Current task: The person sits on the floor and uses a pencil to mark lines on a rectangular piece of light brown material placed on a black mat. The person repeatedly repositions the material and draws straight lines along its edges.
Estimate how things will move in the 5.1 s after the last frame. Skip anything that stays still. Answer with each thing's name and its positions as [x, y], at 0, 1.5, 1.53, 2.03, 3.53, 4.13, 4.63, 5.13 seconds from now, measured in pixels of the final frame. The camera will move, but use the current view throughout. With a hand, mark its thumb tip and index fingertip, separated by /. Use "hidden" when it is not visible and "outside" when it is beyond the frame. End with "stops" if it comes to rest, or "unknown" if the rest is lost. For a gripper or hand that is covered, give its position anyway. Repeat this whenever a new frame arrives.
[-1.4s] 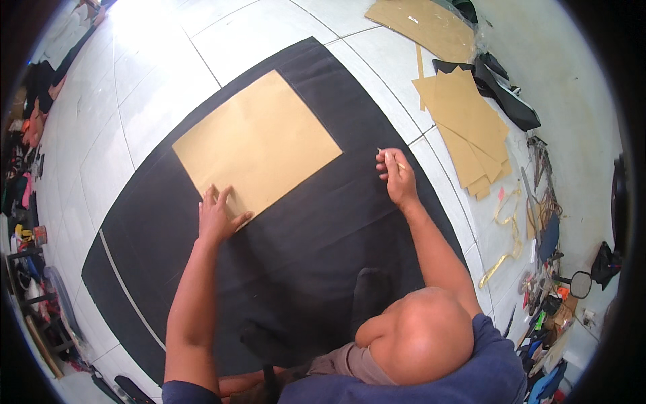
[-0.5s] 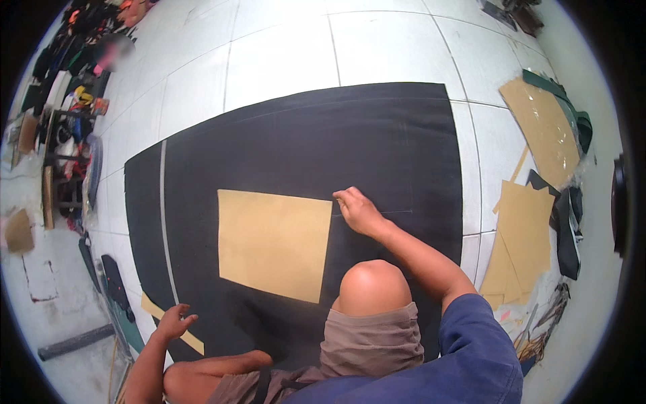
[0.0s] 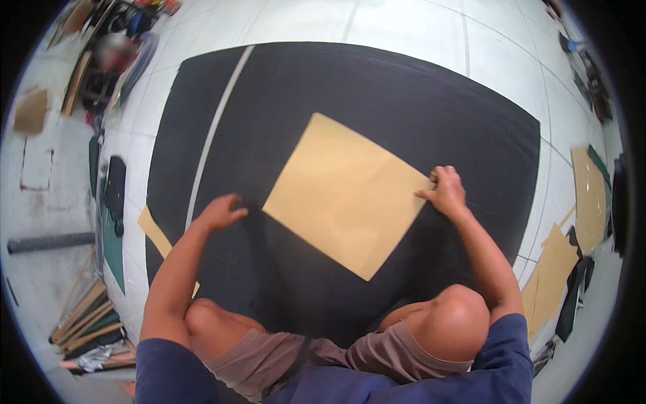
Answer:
light brown rectangular cardboard template: [346, 192] [325, 196] [326, 195] [311, 203] stops
thin yellow pencil: [429, 182] [366, 268] [366, 268] [354, 270] [378, 196] [385, 195] [386, 196] [380, 195]
left hand: [245, 215]/[238, 201] [268, 206]/[260, 184] [271, 211]/[265, 189] [259, 222]/[255, 208] [259, 154]/[260, 139] stops
right hand: [419, 195]/[433, 179] [365, 269]/[366, 263] [363, 270]/[364, 263] [347, 271]/[356, 261] [376, 194]/[382, 181] [380, 195]/[387, 183] [380, 195]/[388, 184] [374, 195]/[385, 181]

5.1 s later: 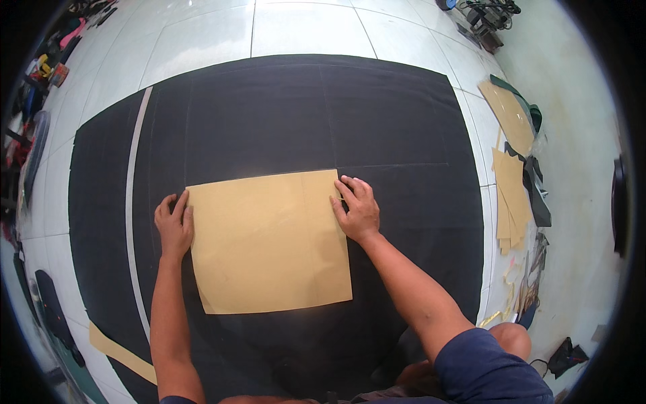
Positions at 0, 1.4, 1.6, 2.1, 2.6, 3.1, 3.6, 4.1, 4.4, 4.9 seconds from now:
thin yellow pencil: [340, 198] hidden hidden [341, 191] [336, 195] [331, 198] [330, 197] [330, 195] [310, 209] [219, 307]
left hand: [187, 210]/[185, 193] [190, 261]/[180, 231] [204, 286]/[194, 254] [202, 288]/[195, 253] [207, 290]/[191, 252] [206, 293]/[198, 248] [209, 293]/[199, 247] [208, 289]/[201, 244] [214, 283]/[208, 237] [218, 283]/[211, 236]
right hand: [334, 200]/[338, 182] [342, 191]/[345, 173] [340, 190]/[343, 172] [336, 192]/[340, 175] [331, 196]/[335, 179] [326, 198]/[330, 180] [327, 199]/[332, 180] [329, 198]/[333, 178] [310, 214]/[307, 209] [216, 312]/[216, 306]

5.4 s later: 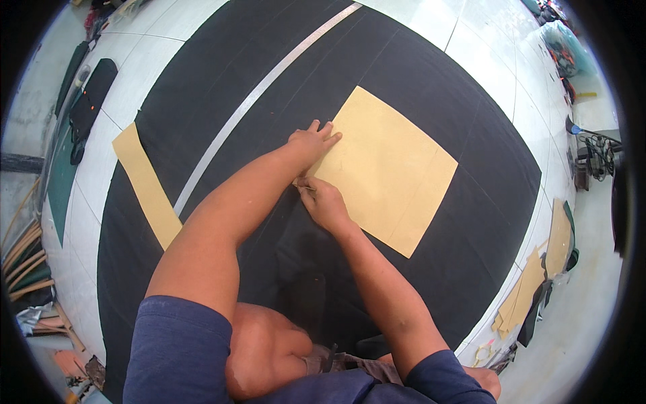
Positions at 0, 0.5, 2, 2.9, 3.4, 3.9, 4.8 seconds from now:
thin yellow pencil: [307, 186] [309, 188] [383, 240] [412, 260] [422, 259] [394, 259] [431, 265]
left hand: [297, 180]/[340, 135] [296, 179]/[340, 135] [287, 177]/[334, 131] [281, 174]/[329, 128] [281, 174]/[328, 128] [302, 169]/[340, 124] [395, 247]/[418, 203]
right hand: [301, 191]/[301, 183] [308, 193]/[306, 187] [376, 241]/[377, 235] [407, 259]/[408, 255] [418, 258]/[416, 251] [395, 263]/[396, 247] [436, 255]/[430, 252]

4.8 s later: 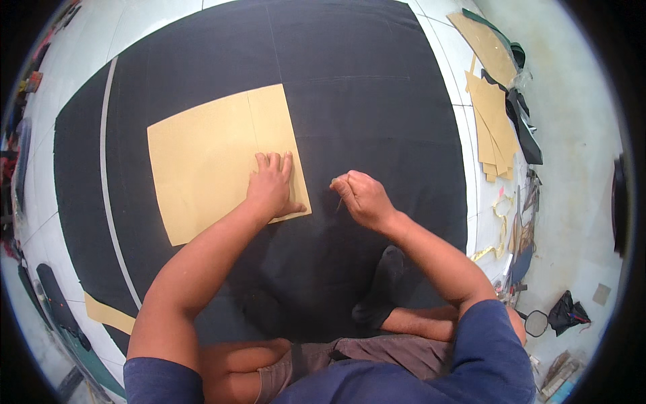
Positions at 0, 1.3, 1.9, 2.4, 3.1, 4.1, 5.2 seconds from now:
light brown rectangular cardboard template: [224, 163] [225, 163] [224, 163] [225, 163] [227, 162] [299, 157] [363, 138]
thin yellow pencil: [340, 200] [312, 207] [289, 104] [282, 74] [310, 202] [355, 220] [413, 190]
right hand: [334, 188]/[330, 187] [313, 207]/[315, 203] [289, 109]/[293, 109] [280, 81]/[283, 80] [314, 207]/[310, 200] [351, 223]/[352, 214] [399, 192]/[405, 184]

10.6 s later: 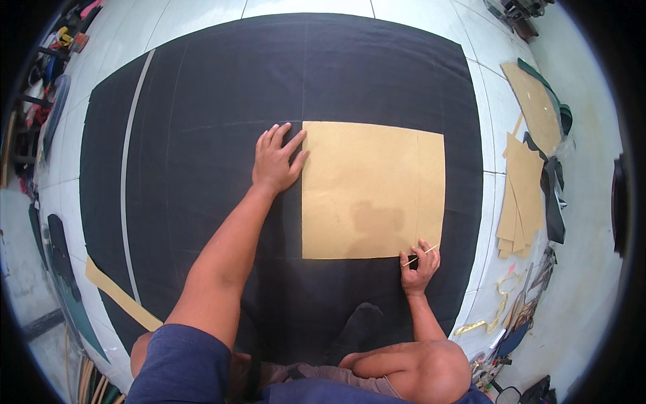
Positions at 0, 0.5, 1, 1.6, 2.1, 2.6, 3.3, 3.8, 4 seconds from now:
thin yellow pencil: [419, 257] [423, 253] [426, 253] [426, 253] [422, 257] [449, 165] [439, 157] [446, 155] [446, 152]
right hand: [401, 254]/[413, 249] [406, 253]/[416, 246] [408, 252]/[418, 245] [409, 252]/[419, 246] [404, 255]/[414, 250] [434, 171]/[442, 160] [424, 161]/[432, 153] [432, 157]/[438, 150] [432, 153]/[438, 146]

